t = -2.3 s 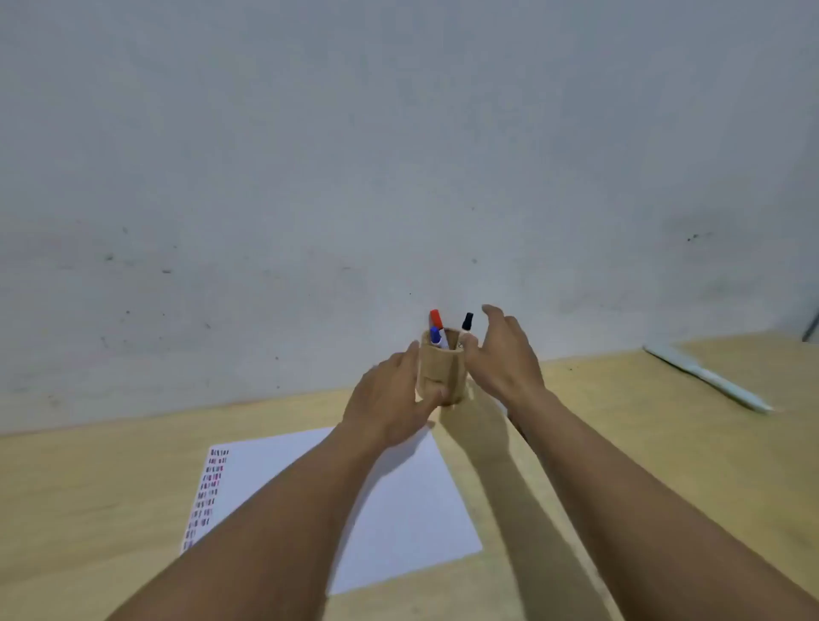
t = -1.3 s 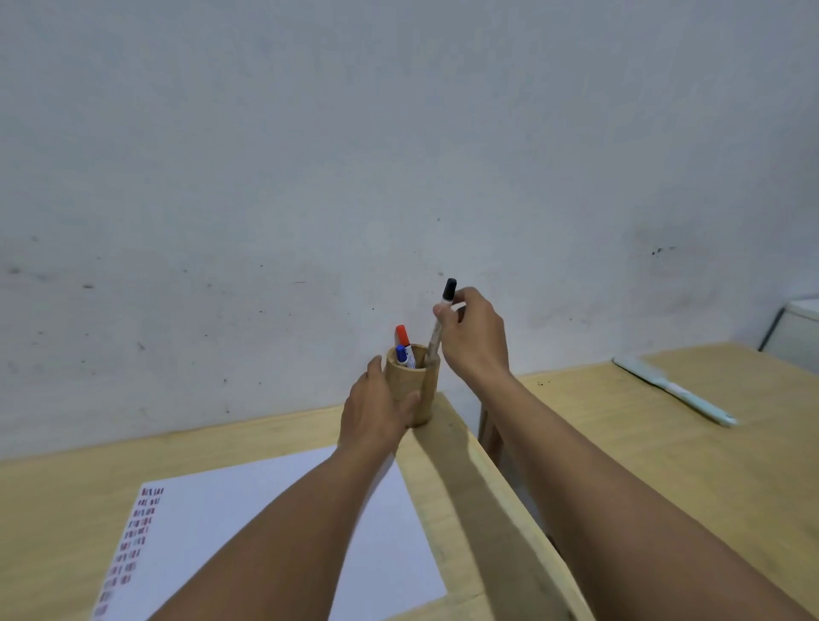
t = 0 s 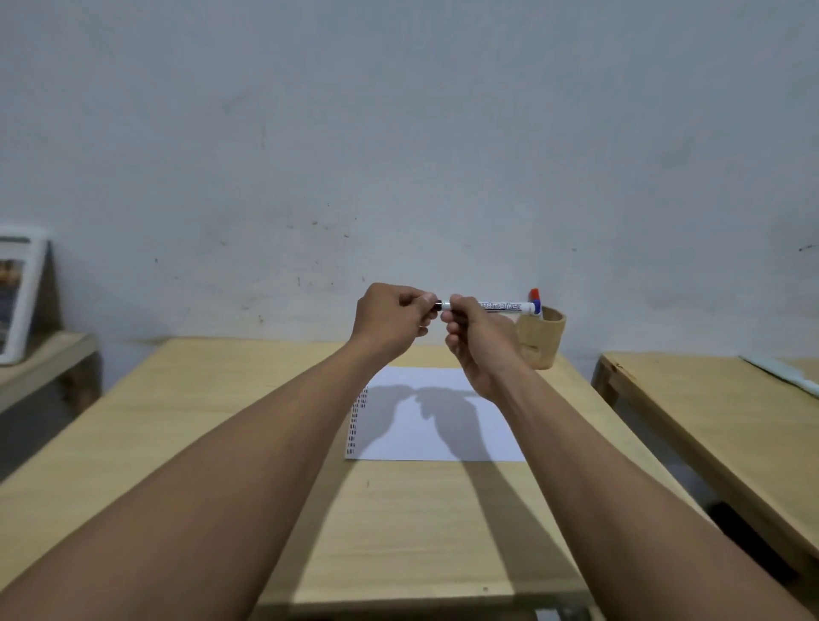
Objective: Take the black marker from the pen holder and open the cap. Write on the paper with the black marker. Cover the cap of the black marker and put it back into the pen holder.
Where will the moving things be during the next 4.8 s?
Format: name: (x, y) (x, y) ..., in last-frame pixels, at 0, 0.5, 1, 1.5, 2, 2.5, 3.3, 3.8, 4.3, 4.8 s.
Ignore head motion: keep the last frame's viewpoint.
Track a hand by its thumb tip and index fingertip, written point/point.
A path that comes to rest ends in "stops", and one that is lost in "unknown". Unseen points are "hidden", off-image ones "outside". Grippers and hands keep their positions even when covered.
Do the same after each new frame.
black marker with white barrel: (486, 307) (431, 319) (427, 326) (420, 348) (406, 365) (400, 376) (414, 362) (431, 339) (455, 325) (481, 322)
black marker cap: (435, 306) (379, 325) (361, 328) (349, 357) (339, 383) (340, 387) (339, 382) (359, 346) (404, 325) (435, 314)
left hand: (426, 297)/(435, 310) (374, 321)/(376, 332) (354, 321)/(354, 334) (329, 388)/(334, 394) (338, 388)/(321, 353) (331, 404)/(320, 380) (342, 376)/(335, 349) (353, 337)/(357, 341) (394, 320)/(398, 322) (427, 302)/(436, 307)
right hand: (451, 301)/(446, 309) (397, 318)/(390, 326) (395, 321)/(394, 327) (390, 359)/(384, 367) (374, 380)/(375, 392) (371, 391)/(380, 406) (380, 371)/(378, 381) (400, 338)/(400, 346) (419, 318)/(419, 324) (453, 310)/(503, 318)

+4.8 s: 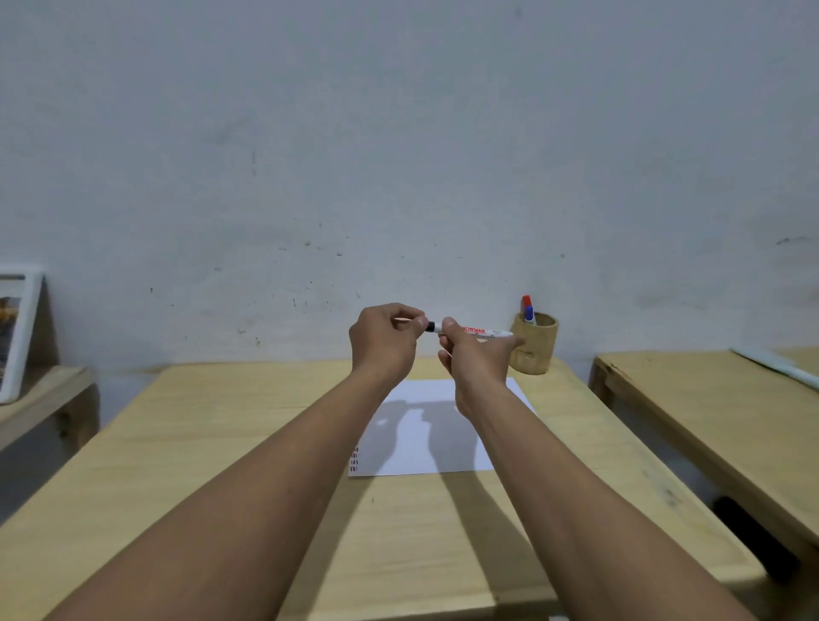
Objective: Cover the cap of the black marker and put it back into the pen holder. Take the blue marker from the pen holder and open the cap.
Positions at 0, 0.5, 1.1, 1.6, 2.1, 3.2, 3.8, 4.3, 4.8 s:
black marker with white barrel: (473, 332) (528, 321) (558, 287) (533, 321) (526, 317) stops
black marker cap: (429, 327) (510, 295) (576, 254) (534, 303) (522, 304) stops
blue marker with white barrel: (530, 321) (530, 321) (530, 321) (530, 321) (527, 318) (479, 298) (455, 300) (417, 339) (397, 387)
blue marker cap: (529, 312) (529, 312) (529, 312) (529, 312) (528, 306) (455, 290) (397, 297) (338, 382) (336, 396)
left hand: (420, 316)/(428, 320) (491, 283)/(502, 300) (545, 345)/(505, 318) (543, 353)/(526, 333) (526, 358)/(524, 337) (446, 285)/(456, 285) (387, 281)/(393, 300) (336, 375)/(338, 378) (342, 402)/(335, 374)
right hand: (445, 322)/(494, 326) (525, 317)/(518, 318) (566, 271)/(563, 275) (539, 309)/(544, 305) (530, 312)/(528, 316) (472, 293)/(475, 293) (418, 290)/(415, 299) (385, 351)/(382, 359) (373, 401)/(378, 414)

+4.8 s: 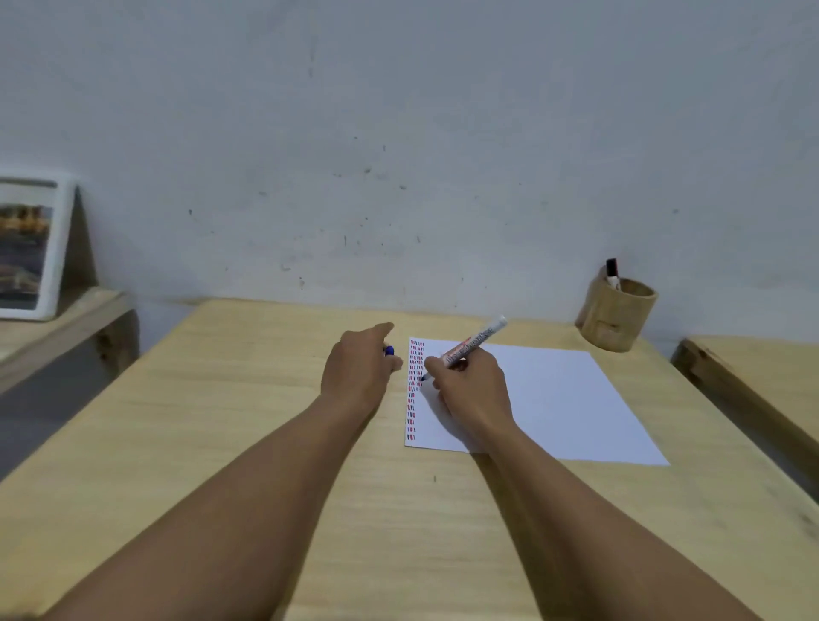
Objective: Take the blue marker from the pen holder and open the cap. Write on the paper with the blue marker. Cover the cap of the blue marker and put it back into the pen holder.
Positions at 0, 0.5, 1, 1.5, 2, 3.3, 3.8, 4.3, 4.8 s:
blue marker with white barrel: (465, 348) (460, 352) (458, 354) (483, 333) (525, 314) (602, 294) (664, 272) (635, 275) (621, 286)
blue marker cap: (389, 351) (389, 354) (389, 354) (390, 351) (445, 311) (578, 268) (682, 227) (640, 241) (621, 272)
left hand: (396, 358)/(389, 326) (384, 367)/(371, 343) (383, 369)/(371, 345) (394, 352)/(396, 337) (437, 303)/(443, 304) (581, 245)/(581, 246) (620, 294)/(597, 270) (643, 324)/(610, 308) (637, 327)/(608, 300)
right hand: (435, 362)/(439, 377) (431, 367)/(437, 384) (430, 369)/(438, 387) (448, 336)/(446, 345) (497, 316)/(486, 318) (594, 292)/(582, 284) (670, 253)/(656, 271) (634, 268)/(637, 285) (634, 276)/(621, 277)

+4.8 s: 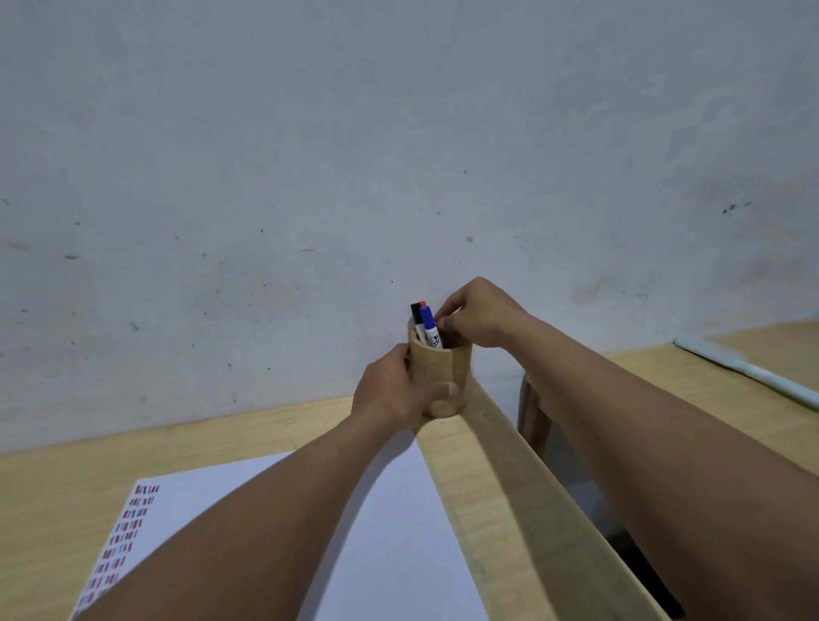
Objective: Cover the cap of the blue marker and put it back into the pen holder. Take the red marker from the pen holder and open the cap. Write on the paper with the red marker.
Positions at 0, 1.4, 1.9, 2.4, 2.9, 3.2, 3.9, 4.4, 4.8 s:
red marker with grey barrel: hidden (365, 308) (195, 351) (179, 399) (151, 461) (139, 497) (113, 560) (114, 561) (153, 528)
red marker cap: (422, 305) (309, 292) (121, 335) (75, 399) (33, 518) (54, 546) (40, 564) stops
left hand: (455, 387)/(425, 355) (288, 304)/(311, 274) (141, 328)/(167, 336) (71, 375)/(106, 410) (22, 544)/(58, 520) (21, 566)/(73, 529) outside/(15, 559) outside/(19, 558) outside/(5, 522)
right hand: (445, 322)/(432, 325) (345, 299)/(343, 306) (202, 330)/(235, 353) (154, 375)/(120, 399) (126, 474)/(112, 487) (118, 521)/(124, 525) (98, 583)/(114, 618) (108, 578)/outside (107, 552)/(143, 551)

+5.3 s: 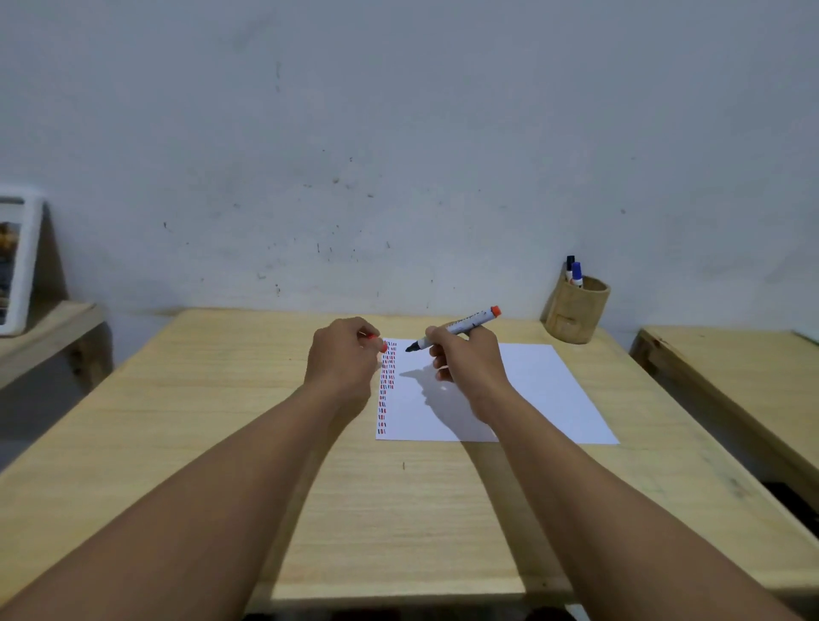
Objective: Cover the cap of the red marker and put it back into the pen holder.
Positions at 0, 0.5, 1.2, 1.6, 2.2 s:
red marker with grey barrel: (456, 328) (486, 298) (518, 293) (577, 279) (602, 262)
red marker cap: (379, 344) (428, 306) (493, 279) (570, 246) (615, 233)
left hand: (373, 338)/(380, 337) (416, 305)/(424, 305) (488, 268)/(492, 264) (539, 259)/(540, 249) (604, 311)/(569, 292)
right hand: (433, 337)/(428, 344) (464, 296)/(453, 304) (517, 294)/(507, 283) (575, 276)/(568, 285) (602, 253)/(600, 266)

